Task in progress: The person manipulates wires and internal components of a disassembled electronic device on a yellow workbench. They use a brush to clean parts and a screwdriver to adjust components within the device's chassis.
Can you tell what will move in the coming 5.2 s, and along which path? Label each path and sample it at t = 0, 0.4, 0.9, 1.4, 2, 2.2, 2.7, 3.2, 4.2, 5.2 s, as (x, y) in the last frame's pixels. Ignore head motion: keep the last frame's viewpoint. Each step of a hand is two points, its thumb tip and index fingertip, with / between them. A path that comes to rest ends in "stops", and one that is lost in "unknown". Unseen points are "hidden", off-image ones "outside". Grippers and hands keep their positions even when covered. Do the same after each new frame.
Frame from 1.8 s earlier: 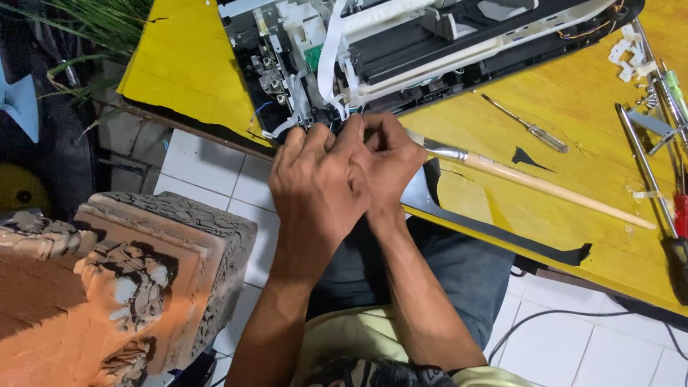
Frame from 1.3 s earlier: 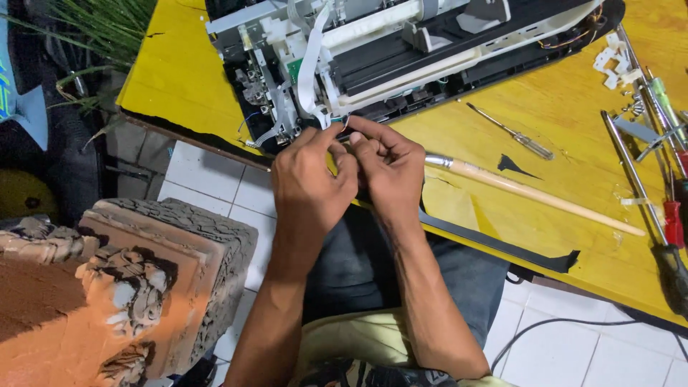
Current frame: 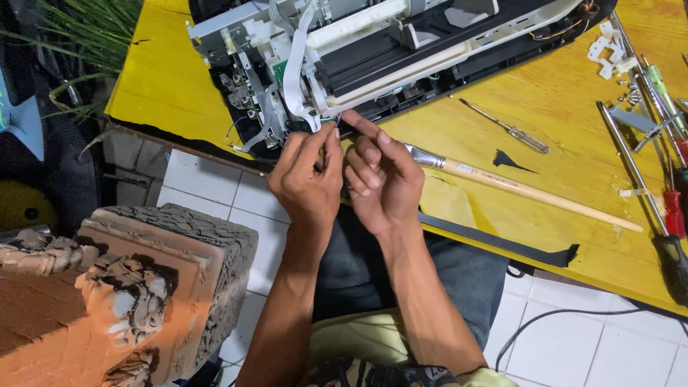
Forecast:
thin pink and black wire: (338, 119) (343, 120) (357, 118) (334, 124) (337, 123) (336, 125) (334, 124) (333, 128) (389, 111) (397, 95)
left hand: (331, 131)/(334, 125) (335, 131)/(338, 124) (341, 138)/(345, 135) (367, 132)/(357, 111) (375, 140)/(360, 113) (380, 143)/(363, 108) (355, 123)/(352, 113) (380, 149)/(347, 114) (395, 116)/(388, 115) (394, 100)/(393, 102)
right hand: (380, 134)/(347, 110) (368, 143)/(346, 114) (356, 121)/(360, 128) (395, 150)/(386, 135) (460, 151)/(454, 141) (444, 151)/(435, 141) (419, 157)/(407, 149) (431, 160)/(424, 149) (427, 106)/(425, 96) (410, 97)/(410, 91)

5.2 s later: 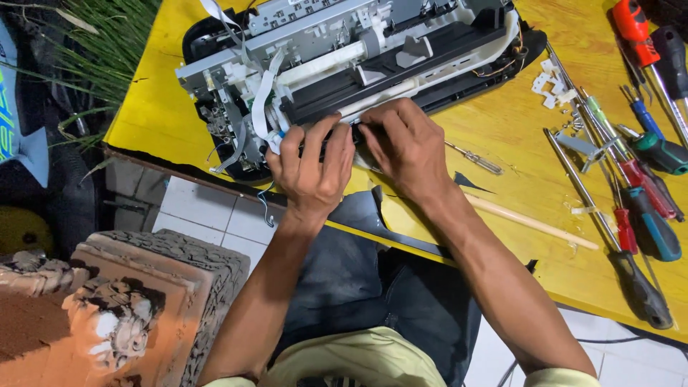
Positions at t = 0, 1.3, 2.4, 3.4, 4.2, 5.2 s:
blue and white wire with ferrite ring: (263, 200) (263, 200) (263, 200) (277, 162) (291, 154) hidden
thin pink and black wire: (350, 123) (337, 131) (300, 146) (312, 137) (316, 135) (311, 139)
left hand: (346, 127)/(346, 128) (342, 135)/(344, 139) (341, 157)/(325, 130) (271, 167)/(263, 155) (283, 159)/(276, 147) (306, 166)/(309, 154)
right hand: (362, 124)/(362, 119) (368, 120)/(377, 115) (360, 120)/(367, 117) stops

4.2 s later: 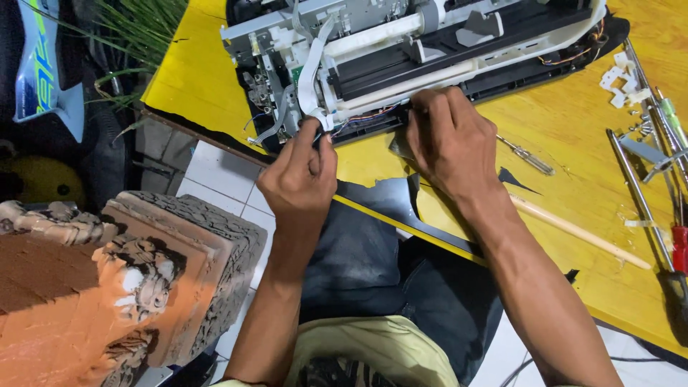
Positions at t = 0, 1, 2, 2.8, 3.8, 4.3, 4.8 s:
blue and white wire with ferrite ring: (331, 133) hidden (364, 147) (355, 153) (401, 167) (402, 155) (417, 120)
thin pink and black wire: (368, 115) (362, 119) (376, 118) (376, 118) (376, 118) (391, 121) (405, 123)
left hand: (323, 138)/(318, 124) (345, 147)/(350, 136) (366, 137)/(365, 118) (358, 142)/(361, 123) (402, 168)/(401, 160) (390, 123)/(385, 118) (400, 111)/(400, 106)
right hand: (415, 113)/(415, 103) (414, 117)/(413, 104) (408, 130)/(400, 115) (398, 139)/(390, 124) (413, 133)/(417, 145) (406, 135)/(413, 143) (404, 133)/(413, 142)

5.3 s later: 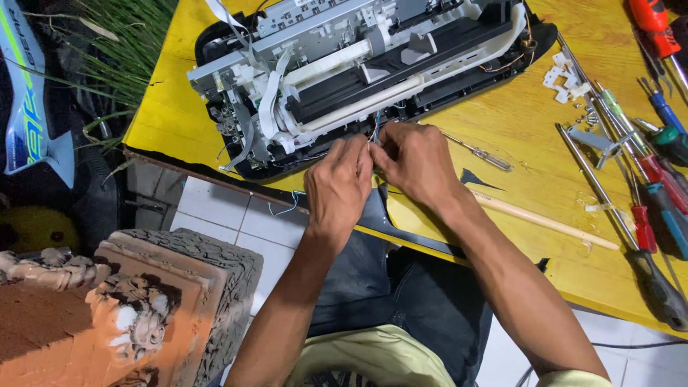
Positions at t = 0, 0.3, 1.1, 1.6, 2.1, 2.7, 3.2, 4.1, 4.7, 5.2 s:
blue and white wire with ferrite ring: (298, 196) (300, 204) (402, 208) (399, 201) (419, 219) (404, 229) stops
thin pink and black wire: (371, 137) (371, 134) (376, 123) (380, 119) (385, 115) (399, 113) (402, 114) hidden hidden hidden
left hand: (366, 149)/(367, 143) (364, 150)/(362, 145) (373, 138)/(371, 128) (383, 138)/(380, 127) (379, 128)/(376, 122) (386, 125)/(389, 120) (393, 131)/(395, 131) (408, 115)/(400, 119) (402, 115)/(401, 120) (401, 111)/(405, 106)
right hand: (373, 147)/(381, 153) (376, 143)/(382, 150) (404, 131)/(403, 142) (390, 107)/(389, 118) (409, 132)/(405, 149) (399, 159)/(404, 168) (401, 165)/(411, 172) (407, 133)/(408, 146) (411, 134)/(409, 142) (408, 146)/(411, 153)

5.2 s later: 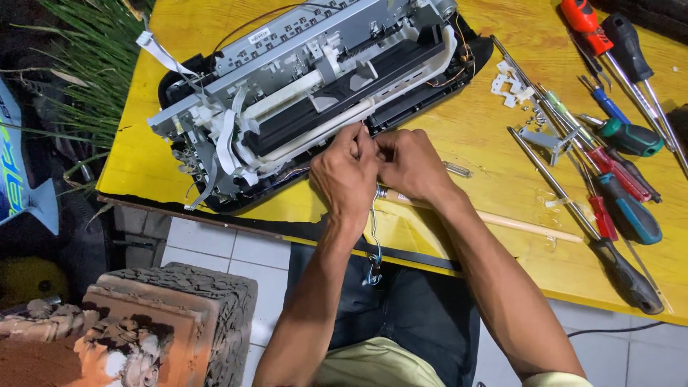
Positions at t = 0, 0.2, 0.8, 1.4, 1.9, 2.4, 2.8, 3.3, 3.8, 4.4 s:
disassembled printer chassis: (304, 101) (304, 101) (304, 101) (304, 101) (304, 101) (304, 101) (304, 101) (304, 101) (300, 92) (322, 85)
left hand: (357, 133)/(361, 128) (361, 133)/(365, 129) (364, 138)/(370, 145) (361, 144)/(363, 138) (361, 143)/(362, 130) (370, 138)/(372, 129) (369, 140)/(368, 132) (267, 209)/(261, 198) (242, 189)/(184, 174) (232, 162)/(178, 123)
right hand: (372, 164)/(376, 170) (372, 167)/(379, 169) (373, 169)/(381, 175) (377, 168)/(380, 174) (377, 171)/(383, 174) (376, 165)/(384, 170) (373, 167)/(382, 172) (453, 109)/(446, 114) (447, 92)/(452, 44) (469, 137)/(472, 97)

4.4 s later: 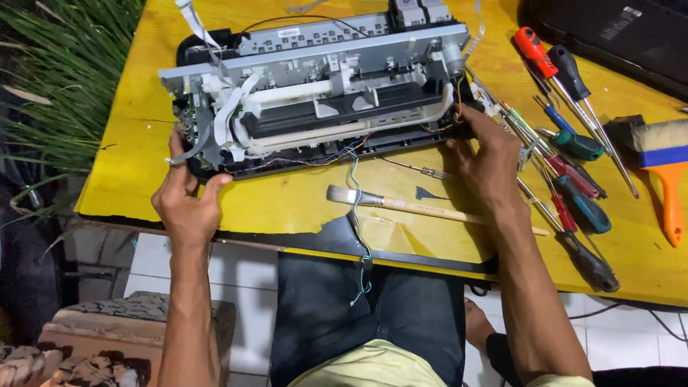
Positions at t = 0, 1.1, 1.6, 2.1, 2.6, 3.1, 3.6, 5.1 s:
disassembled printer chassis: (320, 99) (335, 109) stops
blue and white wire with ferrite ring: (364, 247) (350, 218) (322, 215) (297, 206) (271, 224) stops
thin pink and black wire: (323, 162) (323, 162) (323, 162) (323, 162) (376, 153) (384, 154) (339, 170) (434, 156)
long wooden-handled paintbrush: (439, 213) (439, 213) (439, 211) (461, 217) (488, 219) stops
left hand: (226, 174)/(174, 136) (353, 232)/(347, 204) (314, 226)/(316, 203) (287, 200)/(287, 185) (370, 164)/(367, 157) (375, 164)/(375, 161) (393, 168)/(397, 157) (421, 176)/(423, 172)
right hand: (450, 145)/(453, 110) (394, 189)/(390, 173) (388, 214)/(387, 194) (405, 222)/(404, 204) (427, 171)/(429, 151) (423, 172)/(422, 154) (433, 170)/(433, 149) (476, 167)/(477, 156)

